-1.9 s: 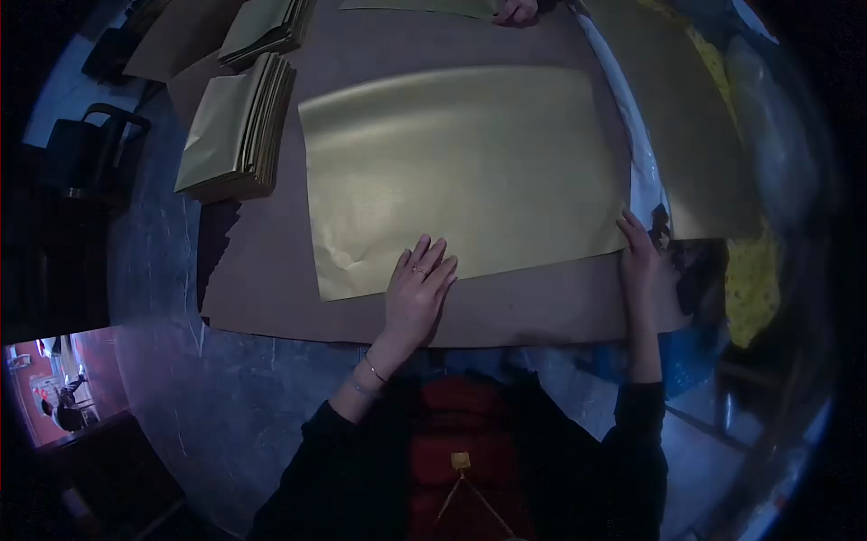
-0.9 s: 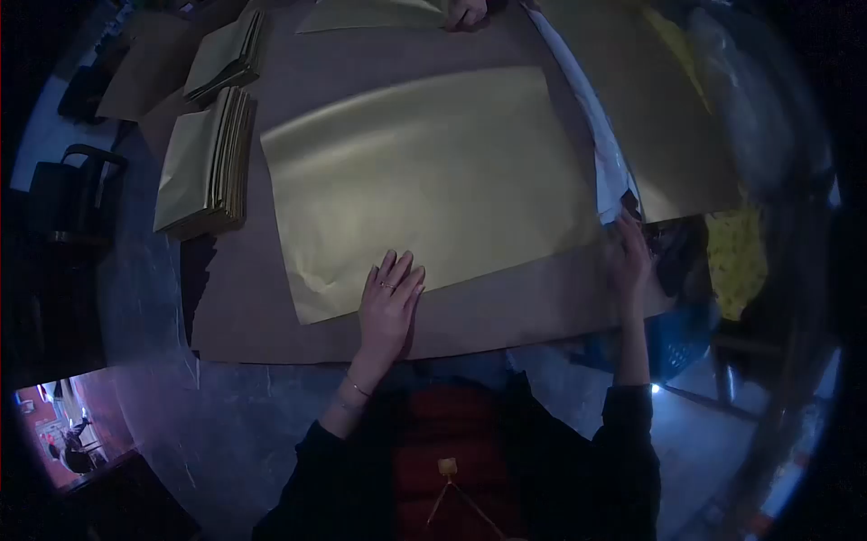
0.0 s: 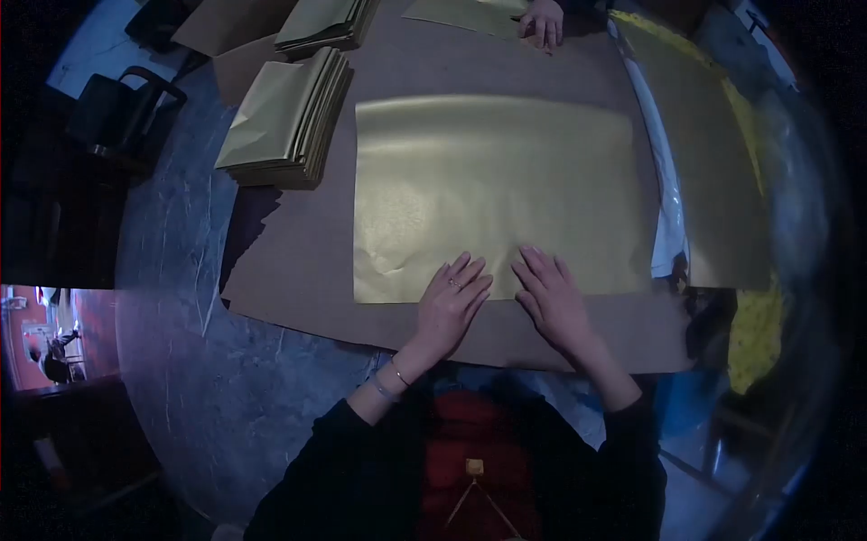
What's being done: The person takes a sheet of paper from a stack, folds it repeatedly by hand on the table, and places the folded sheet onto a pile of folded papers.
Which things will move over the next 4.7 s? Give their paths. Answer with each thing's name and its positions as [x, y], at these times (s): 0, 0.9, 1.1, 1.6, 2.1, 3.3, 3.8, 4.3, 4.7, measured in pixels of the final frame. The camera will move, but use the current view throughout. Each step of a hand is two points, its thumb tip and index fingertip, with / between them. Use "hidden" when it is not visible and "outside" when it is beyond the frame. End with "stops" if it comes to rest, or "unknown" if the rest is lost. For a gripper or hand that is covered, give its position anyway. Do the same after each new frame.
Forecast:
gold paper sheet: [499, 196] [499, 195] [501, 196] [502, 193] [503, 193] [502, 194] [504, 194] [518, 184] [539, 187]
left hand: [485, 293]/[487, 277] [479, 247]/[486, 232] [481, 154]/[483, 131] [496, 128]/[490, 104] [470, 118]/[454, 92] [391, 108]/[371, 90] [399, 109]/[383, 100] [408, 82]/[397, 67] [598, 340]/[580, 242]
right hand: [521, 297]/[520, 262] [498, 142]/[500, 120] [497, 142]/[501, 119] [501, 128]/[501, 105] [521, 118]/[526, 99] [567, 110]/[576, 94] [601, 111]/[607, 106] [618, 133]/[614, 131] [685, 178]/[679, 175]

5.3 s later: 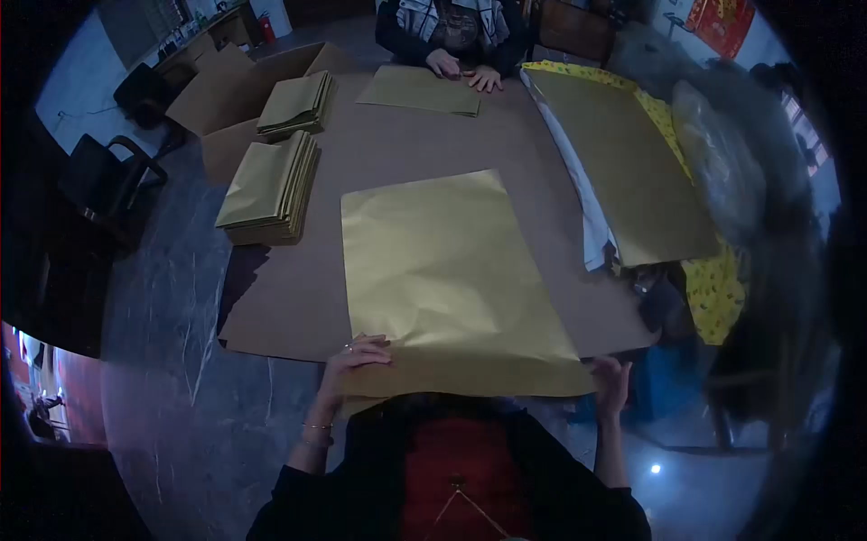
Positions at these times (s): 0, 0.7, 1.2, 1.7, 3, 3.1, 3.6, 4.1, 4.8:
gold paper sheet: [444, 291] [432, 248] [434, 264] stops
left hand: [383, 377]/[390, 362] [343, 253]/[346, 258] [353, 316]/[345, 318] [352, 314]/[341, 320] [352, 314]/[340, 321] [351, 314]/[339, 320] [352, 312]/[340, 316] [374, 303]/[371, 294] [396, 313]/[381, 293]
right hand: [615, 363]/[598, 349] [530, 289]/[530, 292] [529, 275]/[537, 290] [528, 275]/[535, 288] [528, 282]/[540, 272] stops

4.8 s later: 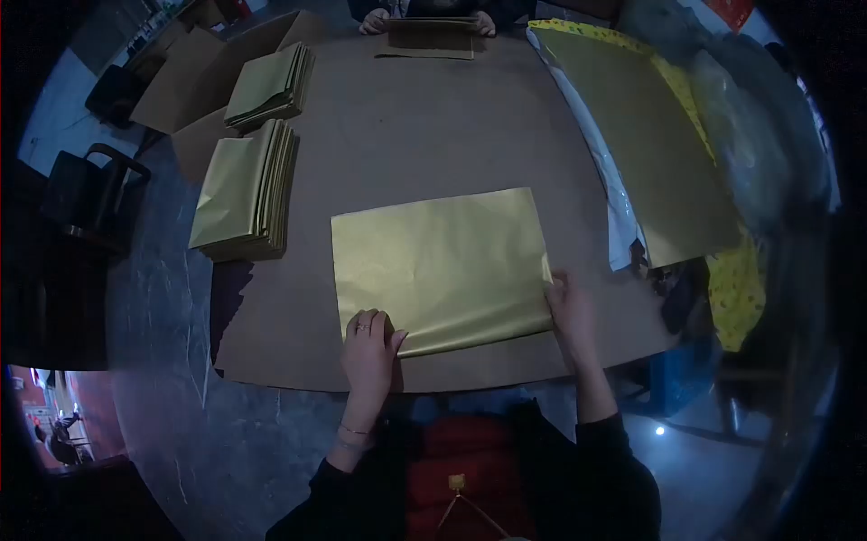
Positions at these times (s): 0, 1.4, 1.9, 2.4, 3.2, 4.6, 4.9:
left hand: [402, 335]/[383, 315] [399, 334]/[381, 315] [512, 339]/[500, 302] [403, 345]/[374, 307] [520, 380]/[524, 346] [555, 370]/[553, 326] [539, 344]/[541, 320]
right hand: [546, 287]/[557, 273] [568, 293]/[571, 263] [568, 292]/[565, 264] unknown

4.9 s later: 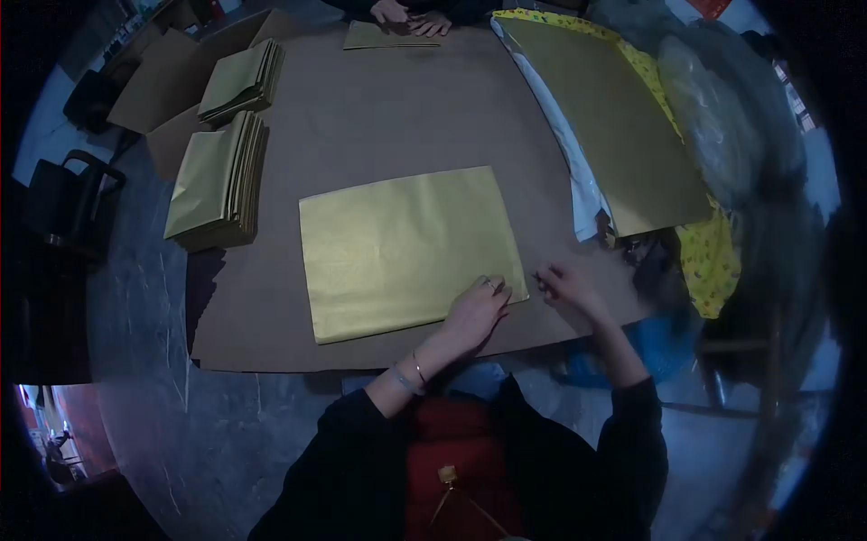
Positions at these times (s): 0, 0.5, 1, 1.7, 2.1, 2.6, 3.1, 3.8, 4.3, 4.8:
gold paper sheet: [410, 252] [408, 252] [403, 248] [375, 256] [355, 263] [359, 260] [357, 261] [343, 266] stops
left hand: [508, 314]/[508, 289] [514, 342]/[512, 295] [472, 348]/[451, 304] [435, 357]/[420, 314] [427, 364]/[421, 333] [426, 360]/[424, 329] [428, 363]/[425, 330] [345, 358]/[334, 353] [364, 350]/[349, 334] [389, 333]/[350, 310]
right hand: [537, 269]/[535, 281] [527, 283]/[538, 285] [517, 285]/[523, 287] [436, 291]/[443, 282] [324, 327]/[315, 313] [329, 332]/[317, 296] [321, 340]/[300, 309] [313, 330]/[302, 292] [314, 301]/[309, 273] [356, 307]/[330, 277]

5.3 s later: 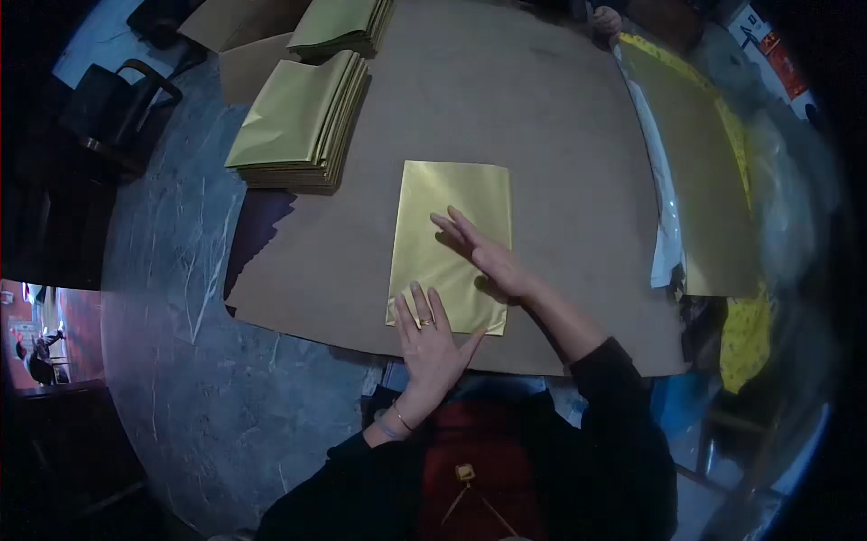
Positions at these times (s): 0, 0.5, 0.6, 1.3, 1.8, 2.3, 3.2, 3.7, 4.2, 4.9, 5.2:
gold paper sheet: [451, 246] [456, 248] [457, 248] [458, 252] [458, 250] [457, 249] [456, 249] [457, 251] [461, 274] [274, 96] [293, 109]
left hand: [480, 329]/[430, 289] [470, 327]/[430, 291] [468, 325]/[431, 291] [466, 336]/[429, 287] [423, 314]/[429, 289] [424, 314]/[431, 290] [443, 326]/[432, 292] [392, 301]/[376, 285] [412, 328]/[412, 318] [224, 137]/[223, 128] [242, 146]/[239, 137]
right hand: [482, 253]/[450, 206] [490, 201]/[480, 161] [490, 276]/[470, 220] [501, 344]/[507, 328] [497, 346]/[502, 337] [519, 333]/[524, 329] [507, 321]/[501, 340] [514, 320]/[507, 336] [508, 354]/[505, 362] [290, 146]/[300, 169] [300, 155]/[314, 180]

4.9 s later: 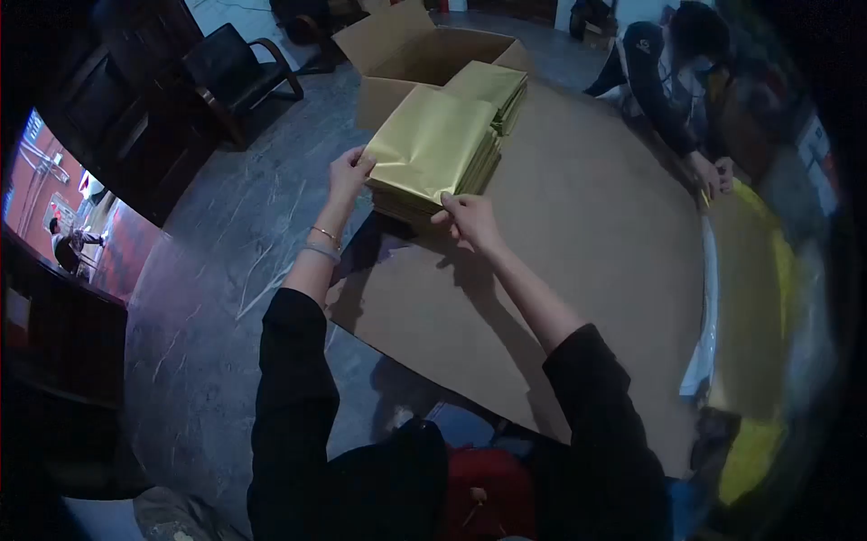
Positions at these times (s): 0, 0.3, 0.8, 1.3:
left hand: [374, 157]/[373, 149] [378, 171]/[376, 162] [361, 162]/[353, 158] [634, 353]/[659, 347]
right hand: [441, 192]/[439, 213] [438, 202]/[441, 226] [517, 315]/[517, 335] [677, 424]/[662, 429]

